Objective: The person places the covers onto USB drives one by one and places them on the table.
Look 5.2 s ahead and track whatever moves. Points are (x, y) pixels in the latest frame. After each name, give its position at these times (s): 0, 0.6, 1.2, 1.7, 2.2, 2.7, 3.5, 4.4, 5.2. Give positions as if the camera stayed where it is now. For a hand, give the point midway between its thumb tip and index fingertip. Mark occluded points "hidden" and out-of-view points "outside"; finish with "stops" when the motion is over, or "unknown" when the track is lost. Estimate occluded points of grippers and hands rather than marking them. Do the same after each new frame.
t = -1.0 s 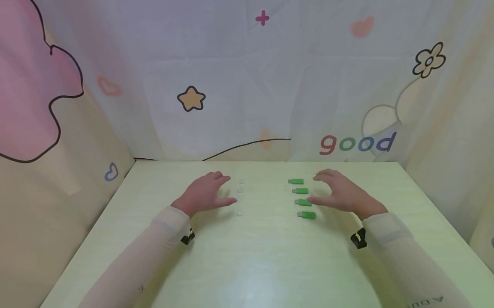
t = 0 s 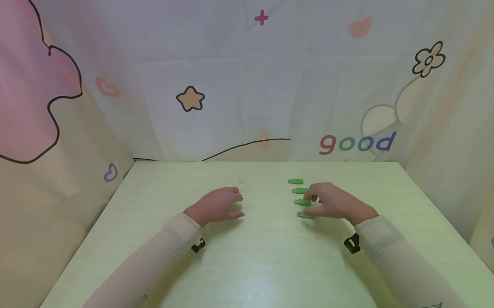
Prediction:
left hand: (244, 206) (240, 210) stops

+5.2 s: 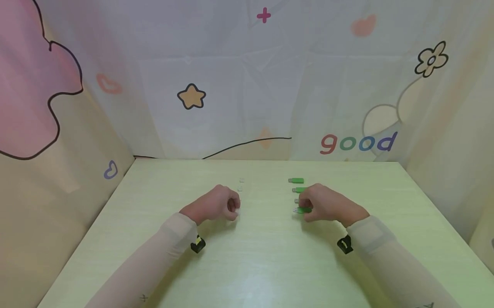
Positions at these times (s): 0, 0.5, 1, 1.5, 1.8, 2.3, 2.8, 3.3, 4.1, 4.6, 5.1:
green USB drive: (303, 210) (296, 210) (287, 212) (281, 214) (279, 215) (277, 217) stops
clear plastic USB cap: (237, 210) (238, 211) (243, 213) (247, 214) (252, 216) (258, 217) (262, 217) stops
left hand: (238, 210) (240, 212) (243, 213) (247, 214) (252, 216) (258, 217) (261, 217) (262, 218) stops
right hand: (301, 212) (295, 210) (286, 213) (281, 214) (278, 215) (277, 217) stops

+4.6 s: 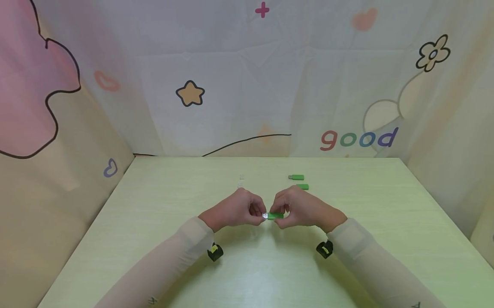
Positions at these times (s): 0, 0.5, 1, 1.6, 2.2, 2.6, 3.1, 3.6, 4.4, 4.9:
left hand: (264, 216) (265, 214) (266, 213) (265, 208) (264, 207) (263, 207) (263, 206) (261, 204) (242, 186) (242, 185)
right hand: (274, 216) (275, 215) (275, 213) (271, 209) (268, 207) (268, 208) (268, 208) (269, 205) (292, 190) (293, 193)

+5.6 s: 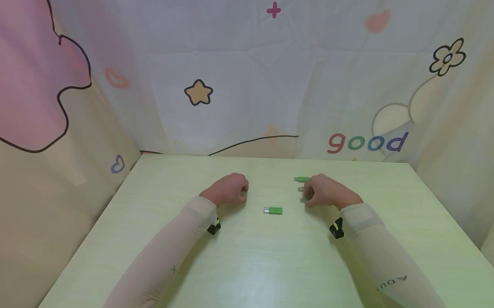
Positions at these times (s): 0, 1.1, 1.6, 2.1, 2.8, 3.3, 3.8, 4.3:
green USB drive: (307, 200) (306, 199) (305, 198) (304, 199) (296, 204) (292, 209) (285, 213) (282, 213)
clear plastic USB cap: hidden hidden hidden (245, 198) (250, 202) (256, 207) (261, 211) (265, 213)
left hand: (242, 192) (242, 194) (243, 194) (246, 197) (251, 201) (257, 207) (262, 210) (266, 213)
right hand: (303, 200) (304, 201) (303, 199) (302, 200) (295, 205) (289, 209) (283, 213) (280, 213)

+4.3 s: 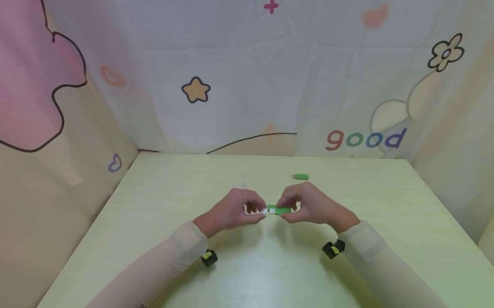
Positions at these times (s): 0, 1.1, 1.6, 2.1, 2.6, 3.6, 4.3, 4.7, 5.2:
green USB drive: (281, 210) (278, 211) (278, 211) (277, 212) (276, 211) (274, 198) stops
clear plastic USB cap: (264, 211) (268, 211) (268, 211) (268, 213) (268, 212) (266, 198) stops
left hand: (265, 211) (268, 211) (268, 211) (268, 213) (268, 212) (268, 198) stops
right hand: (279, 211) (277, 211) (275, 211) (274, 212) (274, 212) (275, 199) stops

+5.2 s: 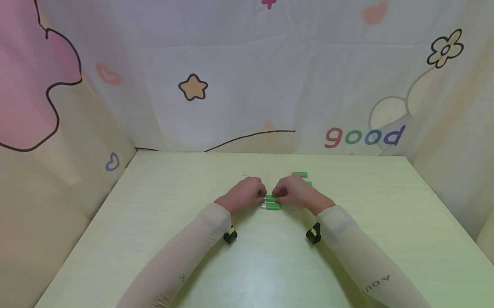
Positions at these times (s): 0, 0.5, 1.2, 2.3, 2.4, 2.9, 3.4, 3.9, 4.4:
green USB drive: (309, 184) (309, 184) (309, 184) (304, 183) (303, 184) (302, 185) (301, 187) (302, 185) (298, 186)
left hand: (265, 196) (263, 195) (246, 183) (244, 182) (244, 182) (240, 182) (238, 183) (240, 183) (244, 186)
right hand: (274, 197) (277, 194) (292, 183) (301, 184) (301, 184) (301, 186) (301, 188) (301, 187) (296, 187)

